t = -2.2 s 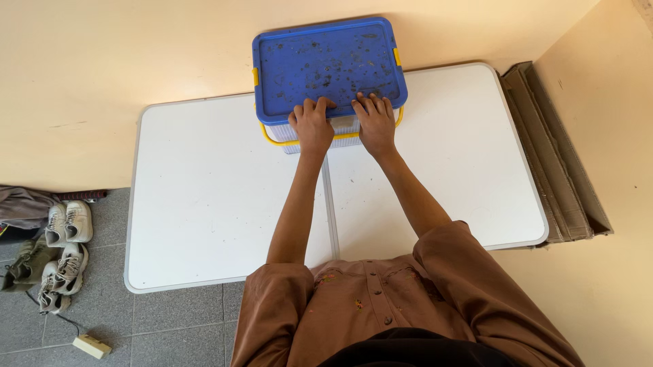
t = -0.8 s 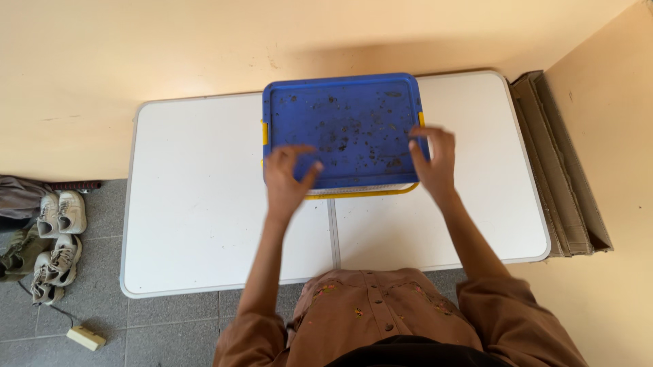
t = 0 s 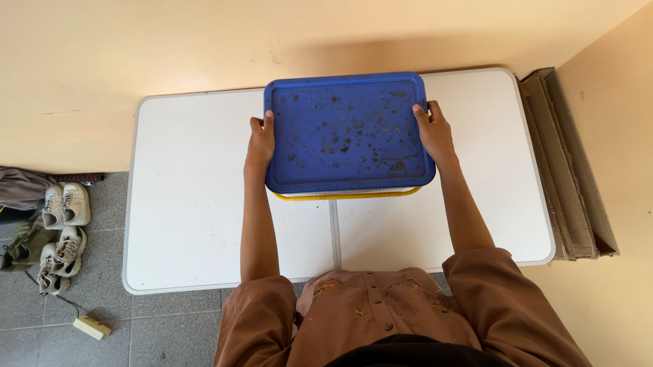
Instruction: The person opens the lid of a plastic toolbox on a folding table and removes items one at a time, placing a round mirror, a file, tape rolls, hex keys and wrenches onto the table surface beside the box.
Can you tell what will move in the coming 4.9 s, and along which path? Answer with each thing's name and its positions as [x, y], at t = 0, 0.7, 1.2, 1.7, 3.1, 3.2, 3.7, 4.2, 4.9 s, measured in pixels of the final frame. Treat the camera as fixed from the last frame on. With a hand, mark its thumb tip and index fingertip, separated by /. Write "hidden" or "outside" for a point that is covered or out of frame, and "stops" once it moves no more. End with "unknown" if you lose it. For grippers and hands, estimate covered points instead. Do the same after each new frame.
blue toolbox lid: [348, 133] [350, 133] [351, 129] [350, 129] [350, 128] [349, 128] [351, 128] [348, 123] [383, 167]
left hand: [268, 111]/[266, 126] [269, 113]/[268, 124] [270, 111]/[270, 122] [280, 113]/[263, 116] [254, 112]/[261, 119] [252, 113]/[259, 118] [256, 112]/[255, 117] [234, 123]/[238, 120] [275, 191]/[264, 183]
right hand: [415, 105]/[421, 109] [424, 100]/[427, 103] [425, 97]/[422, 101] [423, 96]/[421, 102] [426, 90]/[431, 102] [426, 93]/[435, 106] [425, 100]/[431, 115] [443, 103]/[445, 119] [494, 156]/[490, 162]

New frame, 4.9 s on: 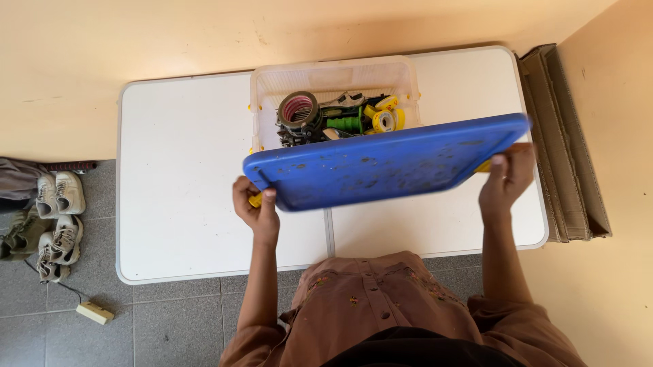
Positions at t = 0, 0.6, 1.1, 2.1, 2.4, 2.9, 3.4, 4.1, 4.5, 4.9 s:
blue toolbox lid: [383, 163] [367, 95] [354, 40] [325, 14] [325, 22] [319, 18] [336, 12] stops
clear plastic toolbox with yellow handles: [335, 112] [335, 112] [335, 112] [335, 112] [335, 112] [335, 112] [335, 112] [344, 119] [350, 114] [348, 87]
left hand: [269, 189]/[258, 180] [234, 123]/[223, 127] [232, 100]/[219, 86] [260, 70]/[251, 61] [261, 74]/[250, 62] [258, 74]/[243, 66] [246, 85]/[234, 81] [270, 139]/[262, 127] [275, 134]/[269, 123] [275, 103]/[272, 93]
right hand: [501, 148]/[496, 154] [523, 45]/[473, 48] [477, 48]/[485, 32] [401, 45]/[408, 22] [389, 48]/[396, 25] [386, 46]/[396, 23] [404, 69]/[403, 68] [415, 125]/[416, 111] [420, 111]/[422, 101] [416, 76]/[418, 67]

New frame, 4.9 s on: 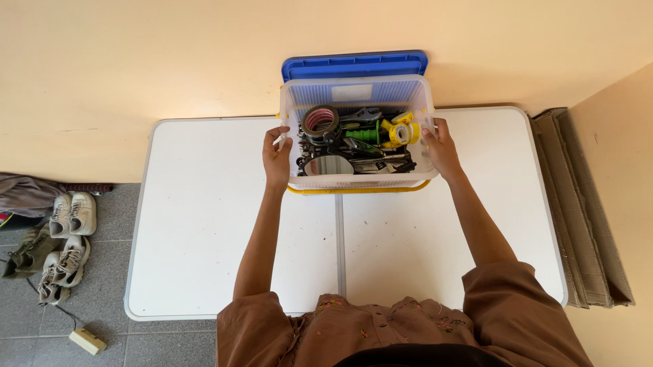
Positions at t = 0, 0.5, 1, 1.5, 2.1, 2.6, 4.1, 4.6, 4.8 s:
small angular black mirror: [361, 146] [361, 146] [361, 146] [355, 147] [345, 139] [347, 136] [310, 235] [376, 237] [409, 242]
round mirror with black stem: [329, 167] [329, 167] [329, 167] [329, 167] [329, 167] [329, 167] [408, 119] [543, 185] [541, 202]
left hand: [290, 141]/[287, 131] [288, 139]/[288, 131] [288, 139]/[288, 131] [291, 141]/[291, 133] [337, 132]/[325, 114] [322, 127]/[308, 114] [283, 227]/[270, 214] [329, 221]/[316, 205] [353, 221]/[341, 205]
right hand: [422, 128]/[425, 119] [423, 125]/[426, 117] [401, 134]/[402, 119] [349, 155]/[352, 132] [346, 131]/[353, 114] [347, 136]/[351, 106] [428, 108]/[430, 104] [555, 182]/[551, 181] [542, 206]/[541, 206]

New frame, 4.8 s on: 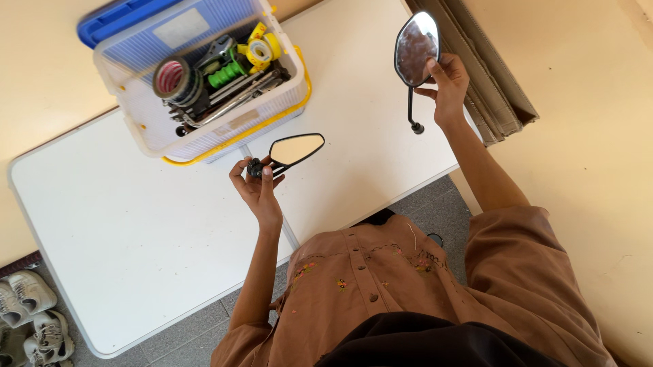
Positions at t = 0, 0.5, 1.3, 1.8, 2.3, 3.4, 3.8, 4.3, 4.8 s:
small angular black mirror: [292, 152] [315, 149] [332, 138] [356, 131] [361, 128] [427, 116] [431, 106] [432, 96] [430, 100]
round mirror with black stem: [416, 51] [424, 74] [413, 92] [432, 78] [437, 71] [438, 65] stops
left hand: [266, 167]/[249, 159] [288, 165]/[268, 158] [304, 154]/[284, 148] [327, 146]/[309, 139] [334, 141]/[315, 134] [386, 133]/[368, 117] [367, 140]/[356, 131] stops
right hand: [428, 58]/[431, 59] [430, 73]/[433, 73] [412, 105]/[437, 79] [435, 114]/[441, 107] [442, 105]/[450, 96] [435, 115]/[423, 113] [438, 104]/[428, 100] [419, 109]/[435, 93] [428, 116]/[437, 106]

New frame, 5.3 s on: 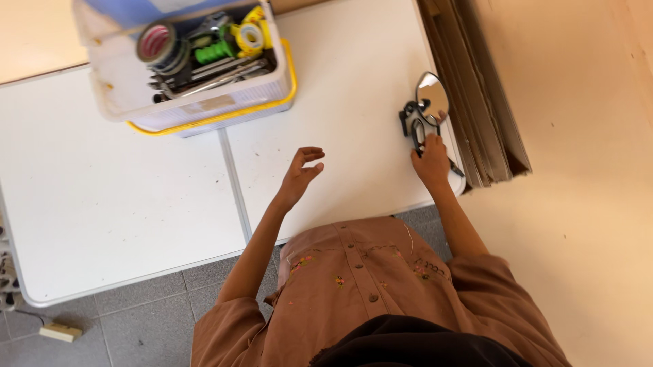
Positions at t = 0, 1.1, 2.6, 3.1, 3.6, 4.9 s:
hex key set in black holder: [186, 77] [186, 77] [181, 67] [177, 36] [165, 51] [108, 193]
stacked dark tape rolls with red core: [159, 46] [159, 46] [152, 47] [152, 49] [138, 53] [138, 53]
left hand: [322, 164]/[319, 151] [182, 184]/[179, 171] [133, 54]/[133, 48] [136, 52]/[136, 45] [157, 76]/[152, 67] [124, 209]/[147, 204]
right hand: [409, 150]/[426, 134] [243, 78]/[240, 57] [217, 41]/[224, 45] outside/[244, 7] outside/[231, 6] [129, 212]/[123, 194]

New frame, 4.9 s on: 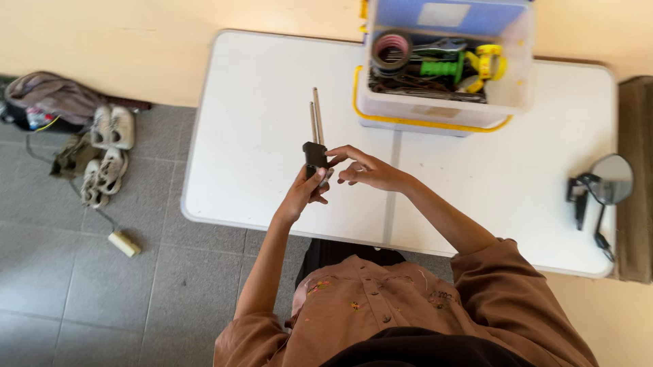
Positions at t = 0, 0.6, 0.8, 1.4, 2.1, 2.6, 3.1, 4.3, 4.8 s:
hex key set in black holder: [316, 148] [258, 117] [239, 105] [225, 78] [215, 73] [216, 75] [213, 75] [197, 65] [197, 65]
left hand: [322, 167]/[326, 170] [266, 129]/[274, 141] [251, 117]/[259, 129] [240, 97]/[247, 102] [222, 96]/[206, 95] [230, 106]/[224, 90] [227, 100]/[222, 93] [235, 92]/[209, 73] [328, 123]/[327, 115]
right hand: [340, 173]/[327, 154] [269, 138]/[271, 133] [249, 128]/[255, 122] [254, 140]/[261, 124] [297, 151]/[308, 140] [304, 157]/[315, 148] [306, 159]/[318, 152] [320, 149]/[322, 137] [394, 63]/[393, 47]

